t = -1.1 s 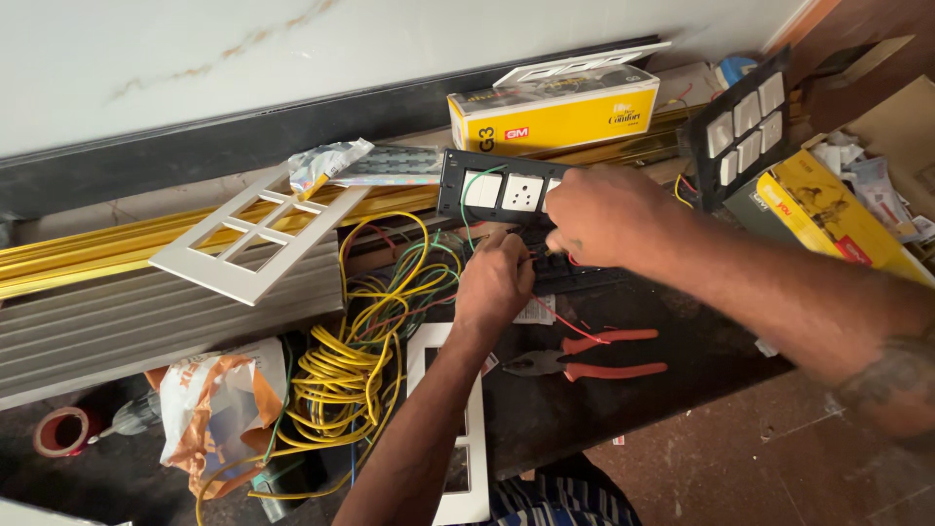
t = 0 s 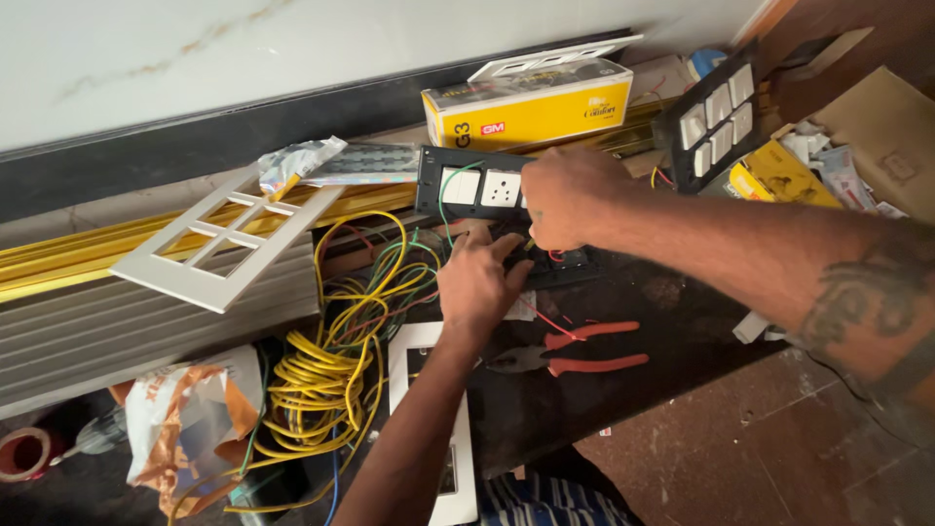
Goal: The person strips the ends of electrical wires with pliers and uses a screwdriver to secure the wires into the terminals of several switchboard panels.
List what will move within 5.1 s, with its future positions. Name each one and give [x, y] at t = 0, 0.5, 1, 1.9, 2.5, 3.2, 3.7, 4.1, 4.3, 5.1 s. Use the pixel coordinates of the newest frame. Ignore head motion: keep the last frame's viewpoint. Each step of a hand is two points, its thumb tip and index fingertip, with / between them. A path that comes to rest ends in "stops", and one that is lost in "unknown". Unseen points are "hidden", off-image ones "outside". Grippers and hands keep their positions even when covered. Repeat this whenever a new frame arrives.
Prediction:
red-handled pliers: [558, 352] [558, 352] [558, 352] [558, 352] [558, 352] [558, 352] [558, 352] [558, 352] [552, 359] [597, 299]
yellow screwdriver: [532, 243] [533, 243] [529, 243] [539, 220] [546, 205] [617, 228] [655, 240] stops
thin red wire: [552, 323] [552, 323] [552, 323] [552, 323] [552, 323] [552, 323] [525, 227] [531, 237] [536, 232] [542, 227]
left hand: [531, 267]/[520, 237] [530, 264]/[519, 238] [530, 265]/[519, 247] [532, 265]/[520, 247] [509, 267]/[499, 235] [485, 250]/[475, 265] [505, 252]/[491, 272] [533, 269]/[524, 272] [535, 266]/[525, 268] [545, 262]/[535, 266]
right hand: [546, 232]/[558, 213] [552, 237]/[563, 222] [558, 239]/[564, 232] [561, 247]/[568, 240] [557, 210]/[572, 200] [604, 267]/[602, 211] [583, 272]/[588, 224] [594, 288]/[595, 250] [606, 377]/[584, 319] [622, 324]/[614, 324]

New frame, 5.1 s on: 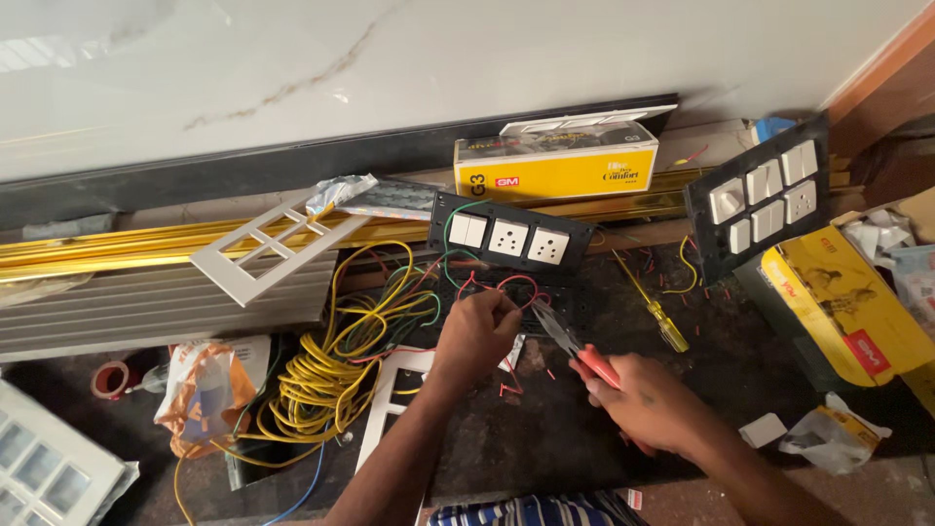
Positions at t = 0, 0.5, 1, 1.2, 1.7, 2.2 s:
red-handled pliers: [587, 358] [563, 350] [565, 365] [557, 365] [552, 354] [601, 369]
left hand: [517, 313]/[510, 315] [515, 320]/[512, 320] [511, 345]/[509, 348] [512, 335]/[505, 340] [508, 324]/[504, 334] [490, 257]/[475, 233]
right hand: [588, 388]/[588, 387] [556, 371]/[565, 363] [554, 387]/[557, 393] [550, 382]/[546, 388] [539, 373]/[550, 388] [600, 373]/[612, 356]

